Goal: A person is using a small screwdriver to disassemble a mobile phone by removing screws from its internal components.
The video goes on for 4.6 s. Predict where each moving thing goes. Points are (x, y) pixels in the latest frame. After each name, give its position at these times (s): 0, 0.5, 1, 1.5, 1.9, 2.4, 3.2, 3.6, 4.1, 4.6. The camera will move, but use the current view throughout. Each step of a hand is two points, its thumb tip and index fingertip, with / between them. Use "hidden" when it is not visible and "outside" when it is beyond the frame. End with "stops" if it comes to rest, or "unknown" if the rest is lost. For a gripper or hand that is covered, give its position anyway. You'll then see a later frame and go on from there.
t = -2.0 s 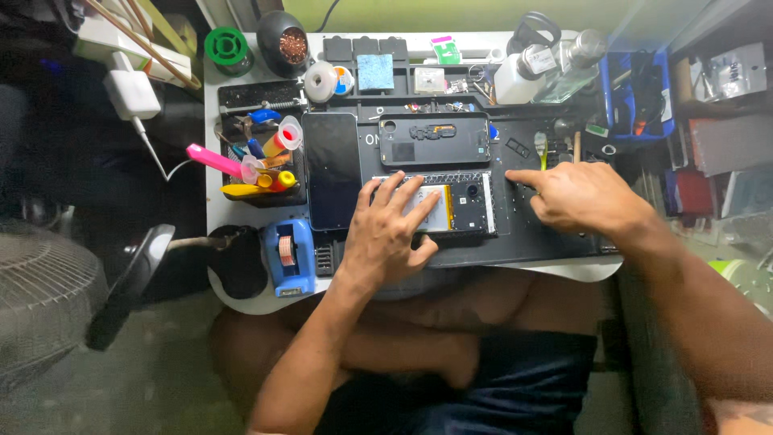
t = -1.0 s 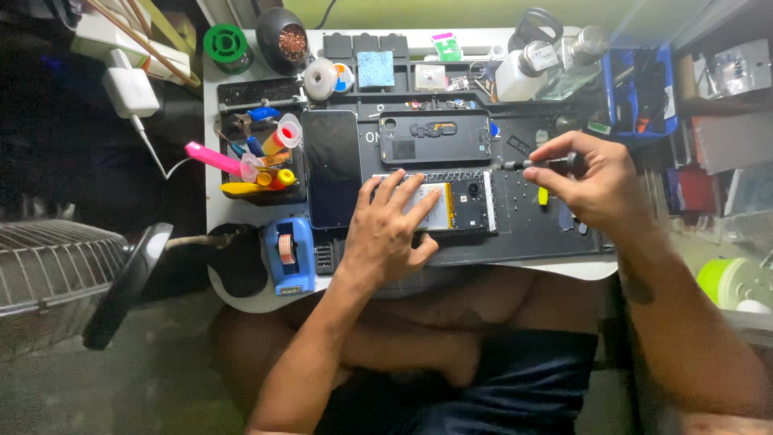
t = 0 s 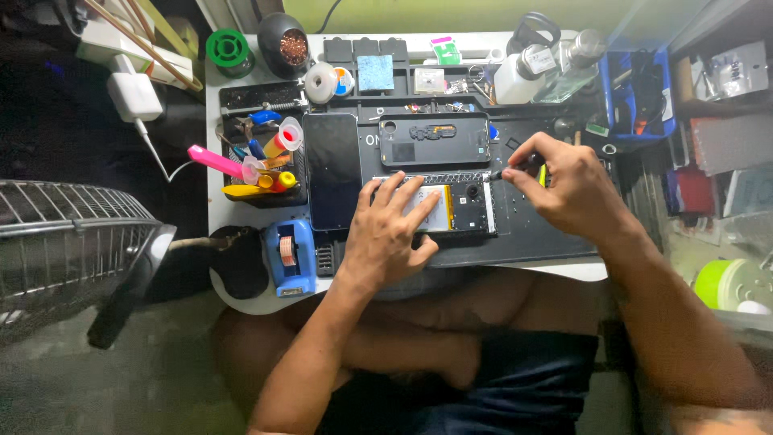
small black precision screwdriver: (515, 170) (510, 166) (509, 165) (507, 165) (507, 161) (508, 165) (545, 180) (555, 223) (555, 219) (555, 215)
right hand: (510, 172)/(514, 165) (500, 165)/(484, 148) (492, 161)/(483, 134) (497, 157)/(483, 123) (498, 165)/(493, 129) (501, 170)/(491, 131) (546, 181)/(548, 178) (566, 229)/(565, 230) (546, 244)/(512, 217) (571, 233)/(544, 196)

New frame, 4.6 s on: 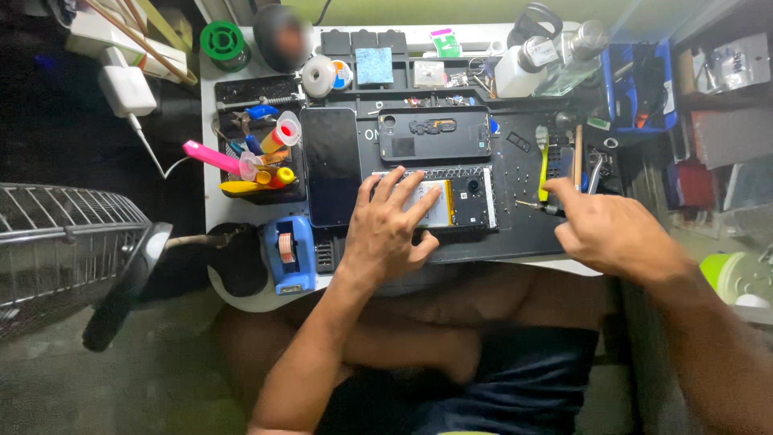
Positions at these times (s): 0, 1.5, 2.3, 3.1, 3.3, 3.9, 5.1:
small black precision screwdriver: (554, 209) (521, 199) (521, 204) (514, 197) (514, 198) (514, 196) (584, 192)
right hand: (571, 227)/(544, 189) (520, 205)/(524, 195) (510, 207)/(522, 205) (502, 201)/(481, 173) (504, 196)/(482, 168) (503, 192)/(485, 160) (573, 200)/(576, 196)

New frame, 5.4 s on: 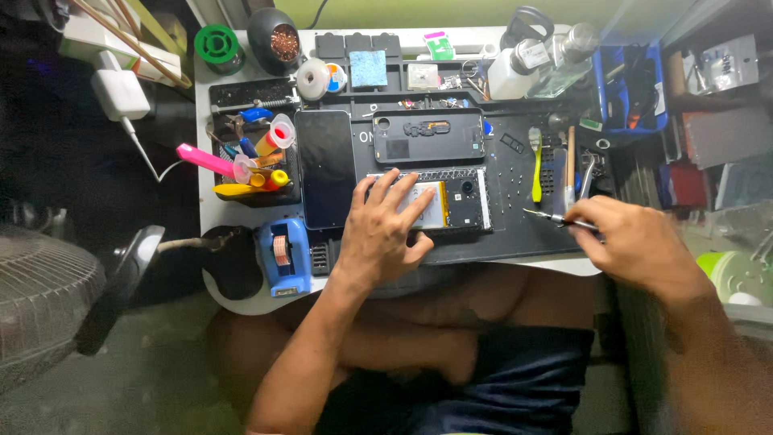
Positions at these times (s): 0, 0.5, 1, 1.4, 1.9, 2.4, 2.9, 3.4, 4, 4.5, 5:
small black precision screwdriver: (565, 220) (571, 213) (577, 205) (531, 187) (518, 191) (507, 188) (501, 179) stops
right hand: (574, 232)/(569, 218) (566, 233)/(523, 204) (580, 218)/(570, 199) (525, 195)/(530, 186) (513, 190)/(519, 191) (504, 194)/(514, 183) (489, 184)/(485, 161) (490, 171)/(486, 150) (491, 176)/(485, 143) (497, 186)/(481, 148) (508, 183)/(492, 152)

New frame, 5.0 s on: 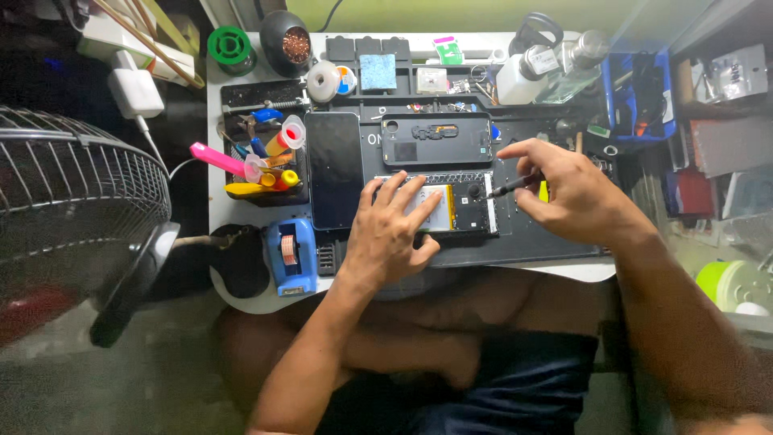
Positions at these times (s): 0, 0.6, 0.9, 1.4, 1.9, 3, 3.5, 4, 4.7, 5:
small black precision screwdriver: (515, 185) (577, 197) (583, 209) (577, 212) (570, 214) (538, 199) (522, 207) stops
right hand: (516, 187)/(501, 156) (576, 201)/(582, 202) (581, 213)/(583, 211) (577, 229)/(532, 204) (577, 219)/(534, 199) (534, 204)/(541, 198) (520, 209)/(521, 198) (521, 210)/(523, 200) (514, 212)/(518, 206) (507, 207)/(502, 200)

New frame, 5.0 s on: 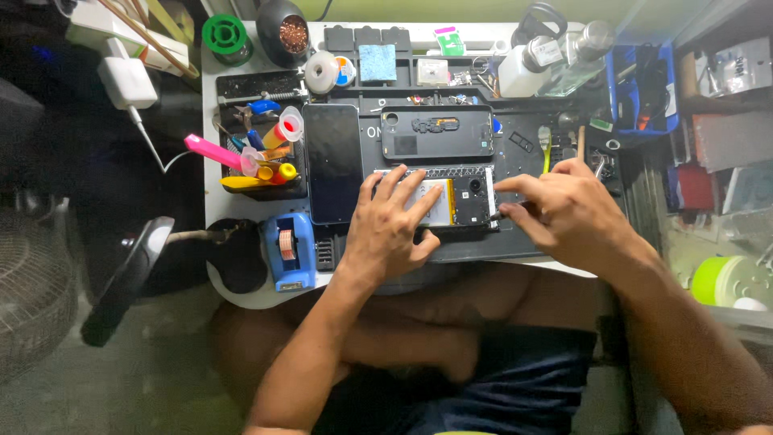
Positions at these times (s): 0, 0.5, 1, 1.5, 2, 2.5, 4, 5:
right hand: (508, 203)/(503, 196) (506, 208)/(484, 180) (501, 207)/(487, 182) (503, 210)/(493, 177) (512, 216)/(497, 177) (536, 205)/(535, 195) (528, 210)/(532, 212) (503, 219)/(508, 214)

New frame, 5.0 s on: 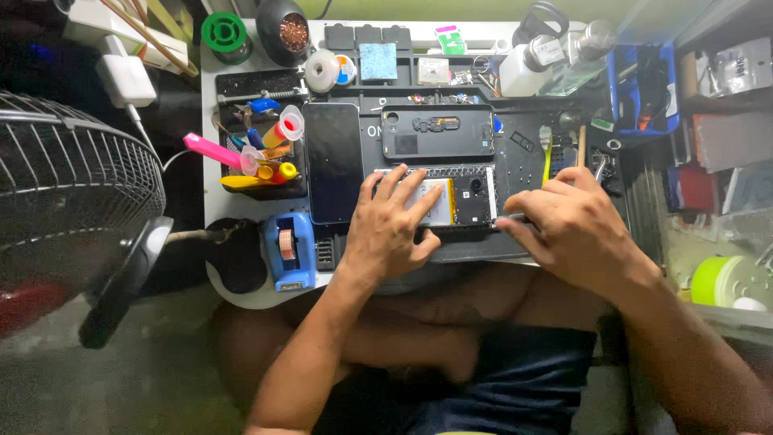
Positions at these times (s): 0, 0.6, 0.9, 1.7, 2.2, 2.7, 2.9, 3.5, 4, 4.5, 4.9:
small black precision screwdriver: (519, 217) (523, 210) (535, 204) (559, 193) (559, 191) (558, 189) (558, 188) (519, 194) (496, 211) stops
right hand: (504, 220)/(509, 215) (510, 216)/(506, 188) (538, 210)/(529, 190) (569, 202)/(560, 193) (570, 204)/(519, 181) (569, 204)/(515, 179) (581, 200)/(535, 170) (515, 203)/(521, 190) (500, 210)/(502, 204) stops

